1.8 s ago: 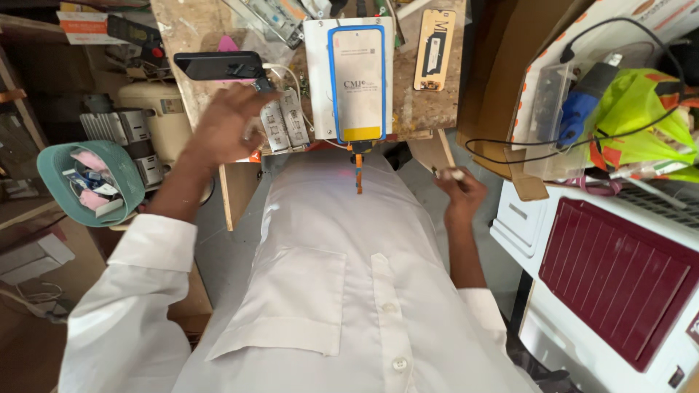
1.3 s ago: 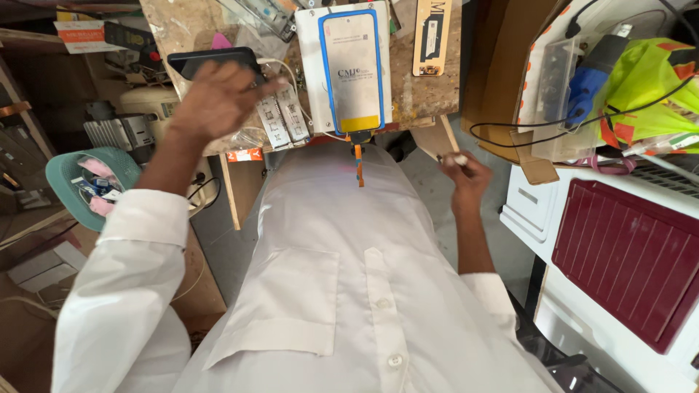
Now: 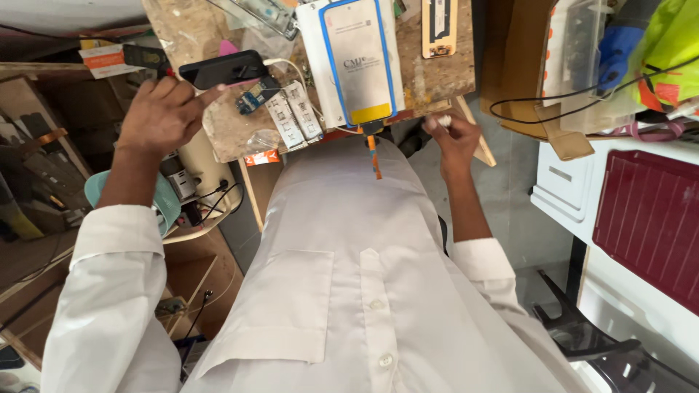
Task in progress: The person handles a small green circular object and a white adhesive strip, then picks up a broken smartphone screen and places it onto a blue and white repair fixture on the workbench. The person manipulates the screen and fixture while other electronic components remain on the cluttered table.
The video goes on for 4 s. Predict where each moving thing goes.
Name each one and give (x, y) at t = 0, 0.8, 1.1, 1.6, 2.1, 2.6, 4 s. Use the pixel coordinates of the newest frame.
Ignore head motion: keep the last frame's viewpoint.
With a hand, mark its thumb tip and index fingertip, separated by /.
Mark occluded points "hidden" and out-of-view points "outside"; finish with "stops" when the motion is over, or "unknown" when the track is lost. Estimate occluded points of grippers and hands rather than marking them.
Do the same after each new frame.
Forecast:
small white rolled strip: (443, 121) (518, 160) (464, 131) (478, 156) (503, 175) (511, 178) (485, 146)
left hand: (197, 113)/(219, 90) (288, 104)/(320, 86) (232, 113)/(253, 88) (261, 113)/(285, 88) (153, 123)/(160, 95) (427, 145)/(436, 130) (474, 145)/(474, 145)
right hand: (430, 121)/(431, 122) (505, 156)/(503, 158) (447, 130)/(447, 130) (466, 155)/(467, 155) (491, 170)/(488, 175) (502, 173)/(506, 167) (475, 142)/(529, 93)

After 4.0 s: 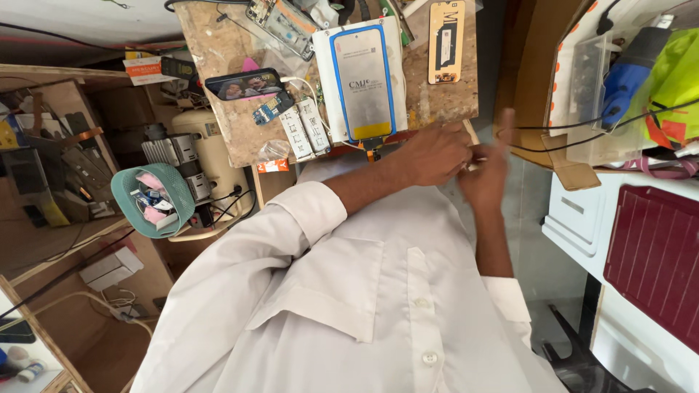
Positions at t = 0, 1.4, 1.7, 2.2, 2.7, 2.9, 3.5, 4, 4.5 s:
small white rolled strip: (471, 166) (537, 134) (525, 150) (498, 186) (430, 220) (438, 165) (434, 163) (424, 189) (419, 202)
left hand: (459, 164)/(459, 164) (482, 149)/(479, 150) (522, 164)/(531, 162) (484, 186)/(494, 184) (413, 180)/(410, 177) (408, 195)/(406, 191) (409, 197)/(406, 191) (404, 189)/(401, 187) (404, 188)/(401, 185)
right hand: (462, 161)/(512, 117) (537, 136)/(599, 121) (509, 162)/(579, 134) (478, 177)/(556, 130) (433, 223)/(472, 123) (437, 168)/(515, 94) (431, 169)/(490, 90) (424, 193)/(448, 113) (421, 206)/(449, 119)

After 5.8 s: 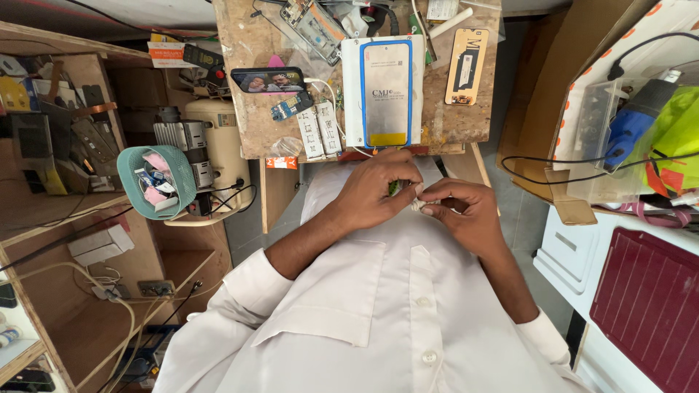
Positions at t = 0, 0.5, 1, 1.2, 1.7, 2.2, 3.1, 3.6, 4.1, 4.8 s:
small clear wire spool with green label: (393, 188) (396, 186) (400, 184) (407, 178) (437, 170) (475, 147) (483, 136) hidden hidden (342, 138)
small white rolled strip: (421, 204) (441, 177) (435, 175) (439, 191) hidden hidden hidden (450, 162) (444, 170) (478, 128)
left hand: (416, 190)/(414, 189) (405, 162)/(419, 168) (402, 169)/(426, 140) (415, 174)/(428, 144) (408, 168)/(404, 171) (414, 172)/(415, 163) (415, 175)/(409, 180) (423, 166)/(451, 137) (401, 137)/(393, 136) (374, 138)/(373, 138)
right hand: (426, 208)/(422, 198) (444, 183)/(452, 171) (440, 182)/(443, 171) (413, 213)/(428, 180) (444, 188)/(458, 176) (480, 166)/(482, 157) (486, 151)/(493, 148) (440, 163)/(442, 160) (450, 172)/(449, 136) (481, 133)/(477, 112)

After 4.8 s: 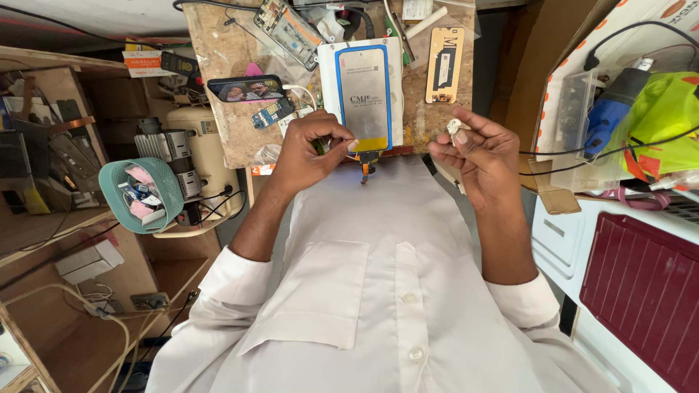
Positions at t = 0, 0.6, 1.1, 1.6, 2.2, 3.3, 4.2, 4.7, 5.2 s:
small clear wire spool with green label: (319, 145) (333, 177) (353, 176) (340, 183) (352, 190) (355, 195) (358, 208) (359, 214) (363, 207)
small white rolled strip: (454, 127) (449, 121) (468, 190) (419, 230) (411, 206) (418, 170) (420, 162) (398, 160) (393, 174)
left hand: (352, 144)/(350, 144) (368, 180)/(364, 177) (383, 175)/(380, 172) (371, 179)/(363, 179) (386, 187)/(381, 187) (388, 200)/(390, 197) (376, 225)/(398, 199) (373, 233)/(398, 201) (365, 227)/(385, 204)
right hand: (457, 133)/(453, 111) (454, 123)/(456, 118) (461, 171)/(464, 174) (416, 220)/(426, 218) (412, 207)/(415, 190) (420, 175)/(467, 96) (414, 165)/(479, 72) (402, 164)/(441, 83) (400, 183)/(411, 102)

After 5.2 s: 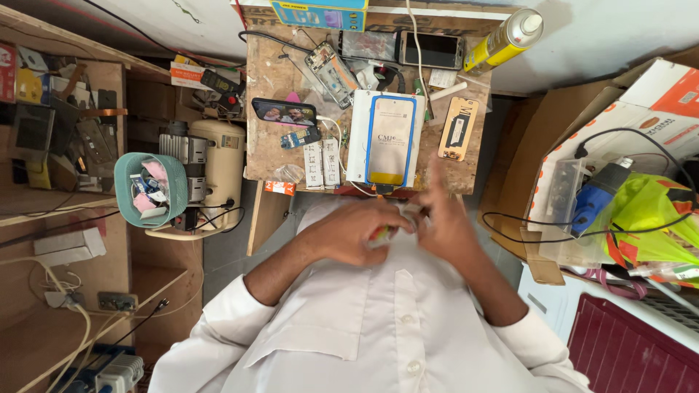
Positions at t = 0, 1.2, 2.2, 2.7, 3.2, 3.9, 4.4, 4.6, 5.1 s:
small clear wire spool with green label: (381, 233) (366, 213) (338, 132) (343, 134) (346, 133) (340, 136) (338, 153) stops
small white rolled strip: (414, 209) (423, 238) (441, 71) (443, 72) (441, 72) (439, 80) (443, 85) (445, 87) (485, 102)
left hand: (380, 251)/(402, 234) (359, 231)/(390, 211) (347, 141)/(358, 99) (349, 144)/(362, 103) (350, 144)/(361, 102) (355, 132)/(361, 111) (346, 153)/(358, 118) (344, 154)/(350, 120) (343, 163)/(353, 126)
right hand: (416, 219)/(442, 151) (425, 240)/(401, 219) (432, 72)/(434, 80) (433, 74)/(433, 77) (431, 74)/(431, 79) (430, 84)/(430, 87) (436, 87)/(434, 91) (437, 94)/(437, 99) (471, 108)/(475, 119)

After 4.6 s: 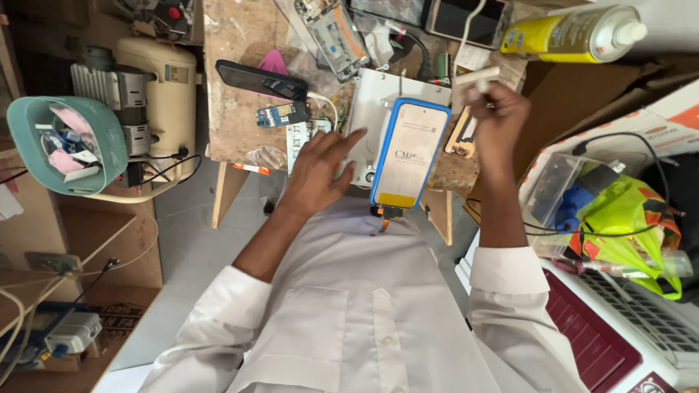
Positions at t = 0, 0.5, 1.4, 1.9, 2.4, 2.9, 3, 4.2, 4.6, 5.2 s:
small clear wire spool with green label: (340, 170) (347, 174) (268, 181) hidden hidden hidden hidden hidden hidden hidden
small white rolled strip: (482, 86) (523, 111) (456, 171) (447, 182) (473, 231) (469, 255) (480, 270) (495, 251) (457, 257) (429, 325)
left hand: (350, 167)/(364, 128) (350, 181)/(368, 140) (284, 180)/(302, 150) (276, 191)/(294, 167) (306, 194)/(339, 170) (323, 197)/(353, 173) (344, 198)/(373, 179) (450, 244)/(446, 242) (475, 253)/(476, 250) (368, 318)/(369, 320)
right hand: (470, 94)/(469, 98) (503, 114)/(504, 128) (455, 174)/(452, 176) (438, 189)/(437, 189) (466, 231)/(463, 233) (463, 254)/(460, 251) (473, 265)/(467, 266) (488, 247)/(485, 245) (466, 260)/(466, 252) (421, 315)/(427, 320)

